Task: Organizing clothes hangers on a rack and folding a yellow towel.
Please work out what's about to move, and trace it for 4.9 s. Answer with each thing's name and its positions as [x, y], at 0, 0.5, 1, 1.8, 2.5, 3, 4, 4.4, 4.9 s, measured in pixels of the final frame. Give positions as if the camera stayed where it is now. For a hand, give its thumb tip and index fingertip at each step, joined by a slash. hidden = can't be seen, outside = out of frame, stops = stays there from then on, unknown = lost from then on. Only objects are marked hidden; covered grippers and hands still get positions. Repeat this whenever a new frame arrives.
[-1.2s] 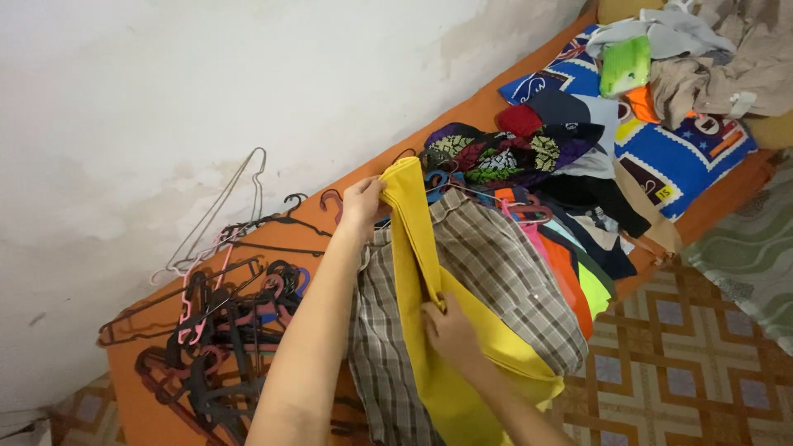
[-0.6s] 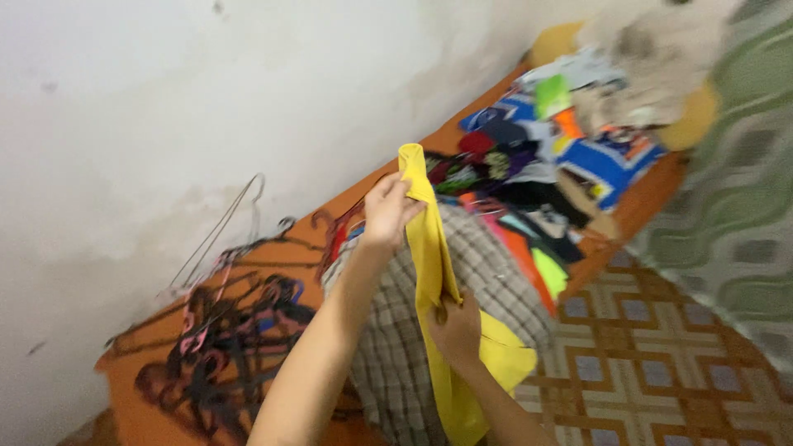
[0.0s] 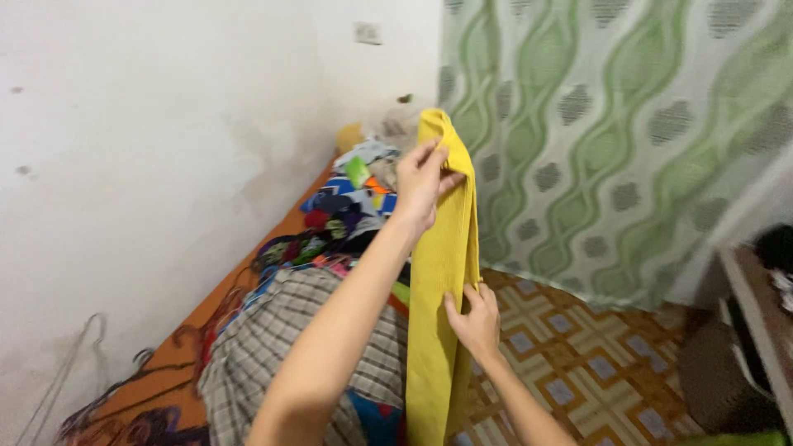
yellow towel: [441, 266] [479, 219] [339, 262] [451, 224] outside hidden hidden hidden hidden
left hand: [443, 148]/[447, 139] [442, 90]/[449, 81] [272, 144]/[283, 142] [486, 144]/[500, 132] outside unknown
right hand: [450, 295]/[465, 285] [479, 326]/[484, 319] [372, 350]/[369, 331] [470, 204]/[460, 203] outside unknown

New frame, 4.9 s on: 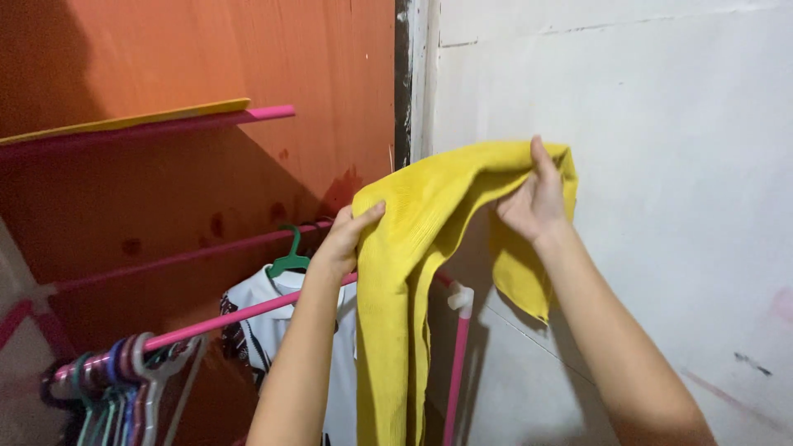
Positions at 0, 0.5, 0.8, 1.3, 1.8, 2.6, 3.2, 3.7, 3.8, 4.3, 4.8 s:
yellow towel: [406, 242] [426, 285] [437, 294] [439, 338] [437, 330] [419, 322] [419, 322] hidden hidden hidden hidden
left hand: [383, 207]/[390, 199] [420, 215]/[426, 213] [446, 211]/[451, 217] [447, 250]/[436, 235] [455, 367]/[431, 322] outside/[382, 423] outside unknown
right hand: [537, 137]/[491, 142] [528, 246]/[498, 242] [526, 266]/[493, 262] [506, 309]/[475, 319] [472, 364]/[473, 346] outside outside outside unknown

